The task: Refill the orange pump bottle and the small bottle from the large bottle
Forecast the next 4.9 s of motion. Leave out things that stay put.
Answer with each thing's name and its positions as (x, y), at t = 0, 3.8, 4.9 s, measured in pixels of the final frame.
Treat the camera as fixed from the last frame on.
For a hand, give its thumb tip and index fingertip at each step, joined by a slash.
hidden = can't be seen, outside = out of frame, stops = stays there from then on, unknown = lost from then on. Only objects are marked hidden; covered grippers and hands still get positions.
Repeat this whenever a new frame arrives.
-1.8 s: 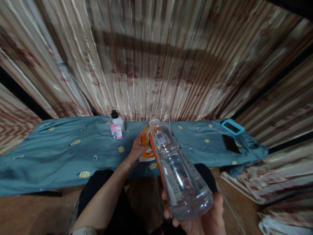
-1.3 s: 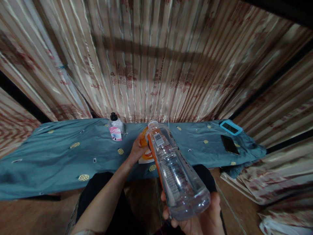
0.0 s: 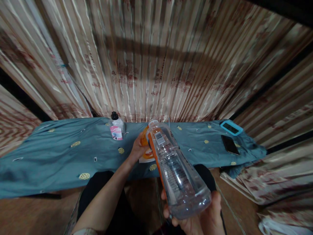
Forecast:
right hand: (219, 193)/(174, 177) (217, 189)/(175, 184) (215, 191)/(172, 187)

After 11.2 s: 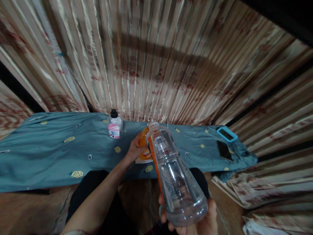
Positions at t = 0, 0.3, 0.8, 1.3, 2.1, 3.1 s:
right hand: (212, 200)/(175, 188) (211, 199)/(176, 189) (212, 200)/(177, 190) (211, 200)/(174, 191) (214, 203)/(174, 190) (208, 206)/(173, 191)

